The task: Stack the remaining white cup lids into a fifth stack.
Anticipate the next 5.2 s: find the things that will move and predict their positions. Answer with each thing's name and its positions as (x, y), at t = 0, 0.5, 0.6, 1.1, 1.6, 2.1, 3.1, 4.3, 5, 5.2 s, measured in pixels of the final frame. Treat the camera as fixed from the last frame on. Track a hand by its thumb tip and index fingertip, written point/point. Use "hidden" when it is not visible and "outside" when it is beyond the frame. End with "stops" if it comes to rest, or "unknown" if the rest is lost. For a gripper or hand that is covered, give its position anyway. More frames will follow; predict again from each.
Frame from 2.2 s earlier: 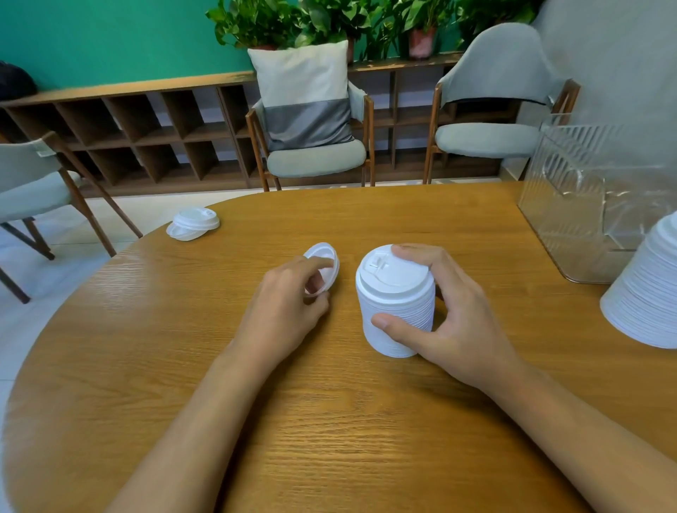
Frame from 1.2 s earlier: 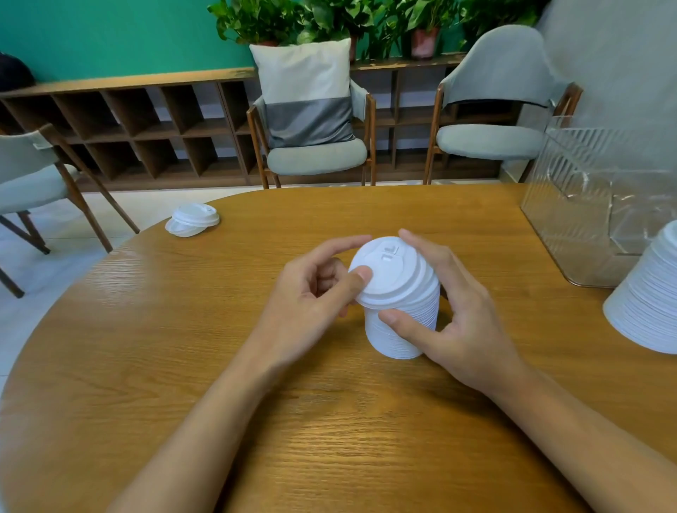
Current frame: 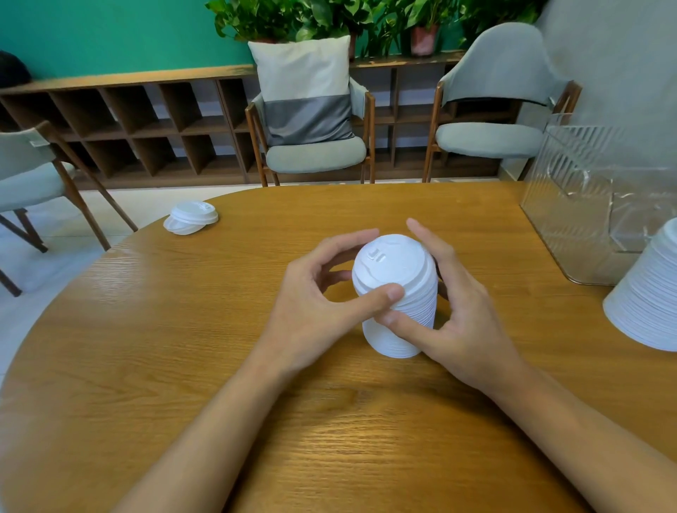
white cup lid: (195, 212) (195, 212) (195, 212) (195, 212) (195, 212) (200, 212) (348, 232) (387, 263) (395, 255) (393, 258)
white cup lid: (181, 226) (181, 226) (181, 226) (181, 226) hidden hidden (319, 269) (319, 254) stops
stack of white cup lids: (399, 307) (395, 305) (396, 303) (356, 285) (302, 264) (299, 261) (412, 298) (412, 301) stops
left hand: (392, 291)/(377, 236) (403, 295)/(383, 244) (398, 293)/(382, 243) (281, 254)/(280, 234) (216, 231)/(201, 207) (220, 218)/(201, 200) (356, 250)/(332, 210) (381, 256)/(380, 235) (412, 279)/(375, 258) (405, 275)/(381, 241)
right hand: (379, 316)/(407, 226) (378, 324)/(394, 251) (373, 330)/(394, 252) (334, 313)/(356, 238) (282, 288)/(302, 222) (282, 288)/(300, 221) (382, 326)/(411, 254) (384, 310)/(409, 231) (379, 316)/(409, 232) (381, 312)/(407, 236)

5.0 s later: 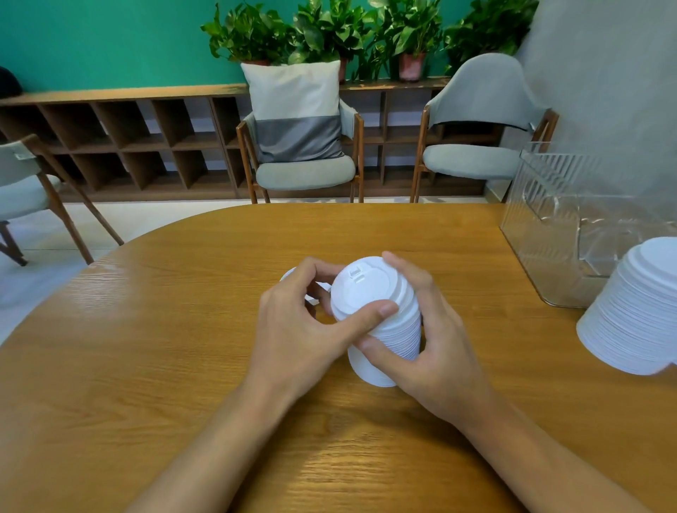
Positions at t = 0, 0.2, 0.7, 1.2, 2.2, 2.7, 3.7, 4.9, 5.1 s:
white cup lid: (365, 287) (364, 289) (378, 289) (377, 295) hidden hidden hidden hidden hidden
white cup lid: (292, 277) (292, 277) (292, 277) (292, 277) (317, 277) (342, 262) (374, 289) hidden hidden
stack of white cup lids: (387, 330) (387, 331) (383, 326) (381, 324) (389, 321) (390, 321) (377, 322) (386, 320) (424, 329)
left hand: (387, 307)/(353, 283) (380, 303)/(360, 266) (396, 320)/(372, 259) (400, 332)/(373, 269) (314, 286)/(307, 280) (308, 260)/(312, 230) (396, 315)/(360, 265) (365, 366)/(363, 309) (402, 389)/(391, 311)
right hand: (356, 343)/(386, 258) (358, 339)/(384, 262) (362, 342)/(391, 254) (364, 353)/(382, 279) (370, 333)/(390, 271) (367, 332)/(399, 250) (361, 341)/(380, 270) (369, 374)/(392, 274) (404, 376)/(436, 279)

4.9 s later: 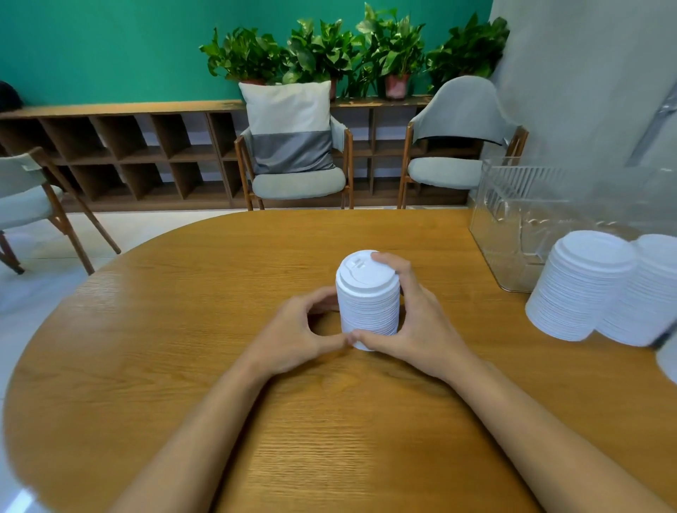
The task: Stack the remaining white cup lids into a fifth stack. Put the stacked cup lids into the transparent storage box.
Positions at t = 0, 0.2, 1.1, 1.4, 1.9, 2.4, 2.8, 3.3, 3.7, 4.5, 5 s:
stack of white cup lids: (368, 299) (397, 304) (444, 254) (409, 194) (502, 91) (541, 158) (524, 186) (497, 211) (512, 189) stops
stack of white cup lids: (578, 286) (578, 286) (578, 286) (578, 286) (578, 286) (578, 286) (578, 286) (578, 286) (578, 286) (561, 305) (548, 353)
left hand: (352, 339)/(350, 293) (382, 354)/(373, 294) (438, 300)/(432, 241) (404, 229)/(395, 187) (498, 106)/(483, 81) (545, 163)/(522, 146) (537, 184)/(516, 164) (504, 145)/(501, 139) (502, 136)/(497, 129) (524, 271)/(518, 265) (556, 353)/(544, 306)
right hand: (355, 341)/(372, 260) (382, 341)/(406, 263) (441, 269)/(455, 209) (400, 197)/(415, 150) (501, 55)/(519, 18) (543, 131)/(559, 106) (520, 175)/(531, 148) (493, 206)/(504, 180) (505, 182)/(520, 157) (553, 251)/(590, 219) (539, 297)/(582, 256)

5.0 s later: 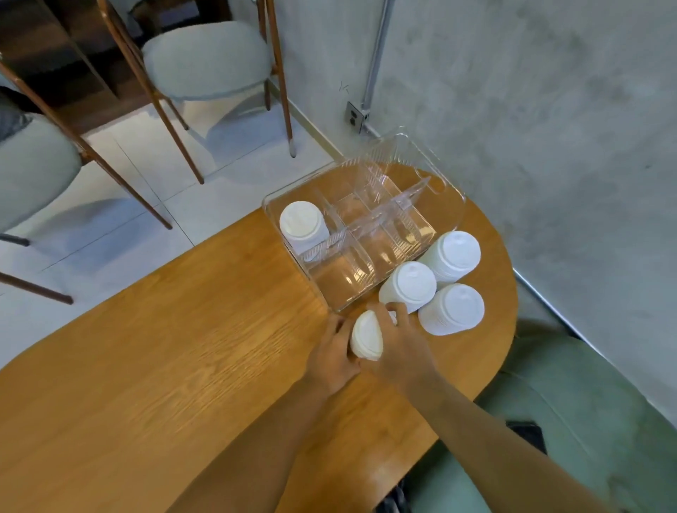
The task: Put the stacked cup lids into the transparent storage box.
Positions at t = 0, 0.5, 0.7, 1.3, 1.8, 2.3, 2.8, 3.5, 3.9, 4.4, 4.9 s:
stack of white cup lids: (368, 334) (375, 336) (387, 325) (379, 191) (362, 181) (341, 196) (347, 196) stops
stack of white cup lids: (408, 287) (408, 287) (408, 287) (408, 287) (408, 287) (408, 287) (408, 287) (393, 307) (392, 309) (416, 288) (426, 163)
left hand: (373, 364)/(357, 316) (379, 367)/(365, 321) (386, 362)/(373, 311) (385, 227)/(359, 179) (369, 207)/(350, 164) (315, 200)/(322, 175) (353, 230)/(359, 215) (389, 346)/(380, 300) (399, 335)/(381, 291) (420, 325)/(397, 286) (437, 191)/(410, 152)
right hand: (355, 360)/(370, 301) (359, 363)/(376, 301) (369, 354)/(391, 285) (368, 214)/(387, 143) (357, 203)/(360, 149) (338, 219)/(340, 172) (362, 232)/(373, 185) (383, 323)/(395, 282) (384, 341)/(394, 287) (411, 311)/(415, 252) (421, 182)/(432, 122)

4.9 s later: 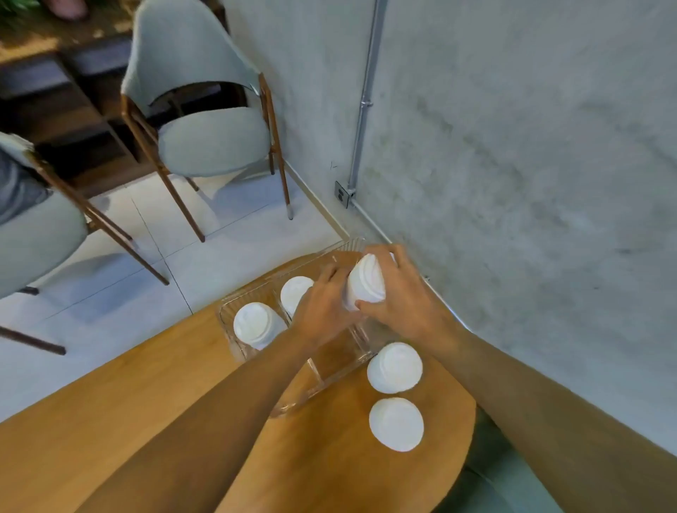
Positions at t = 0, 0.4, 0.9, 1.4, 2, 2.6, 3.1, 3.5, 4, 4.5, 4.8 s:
stack of white cup lids: (365, 281) (352, 264) (343, 273) (342, 274) (348, 275) stops
stack of white cup lids: (397, 424) (397, 424) (397, 424) (397, 424) (397, 424) (389, 420) (387, 417) (372, 424) (349, 351) (380, 302) (376, 306)
left hand: (374, 309)/(355, 267) (345, 289)/(348, 251) (334, 279)/(338, 264) (330, 286)/(336, 270) (346, 355)/(351, 332) (370, 452)/(370, 404) (386, 444)/(381, 400) (369, 456)/(363, 409) (354, 384)/(344, 324) (384, 327)/(374, 285) (376, 327)/(374, 282)
right hand: (355, 304)/(367, 249) (350, 279)/(350, 234) (339, 287)/(341, 244) (341, 288)/(340, 248) (366, 323)/(372, 277) (376, 446)/(395, 391) (373, 436)/(390, 391) (357, 450)/(375, 396) (336, 377)/(353, 321) (371, 324)/(383, 275) (368, 325)/(379, 281)

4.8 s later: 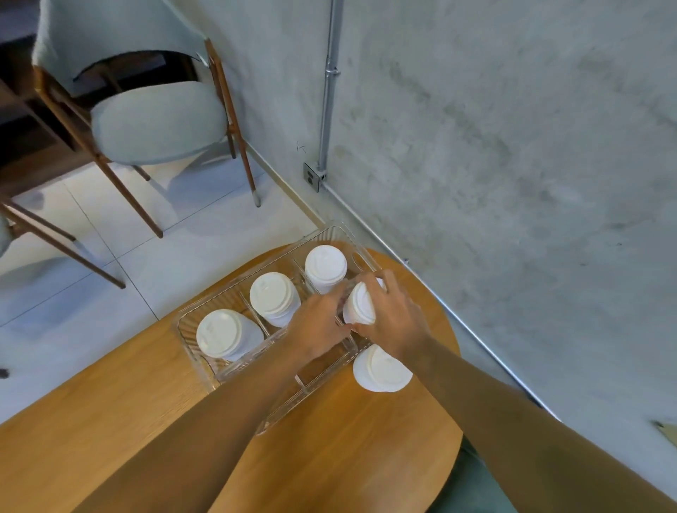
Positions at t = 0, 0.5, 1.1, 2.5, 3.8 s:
stack of white cup lids: (382, 369) (382, 369) (374, 390) (348, 364) (306, 344)
left hand: (360, 326)/(355, 277) (342, 330)/(348, 303) (347, 422)/(355, 397) (356, 398)/(335, 332) (289, 365)/(289, 334)
right hand: (352, 325)/(361, 275) (360, 330)/(368, 285) (366, 410)/(378, 359) (336, 398)/(351, 327) (298, 364)/(308, 307)

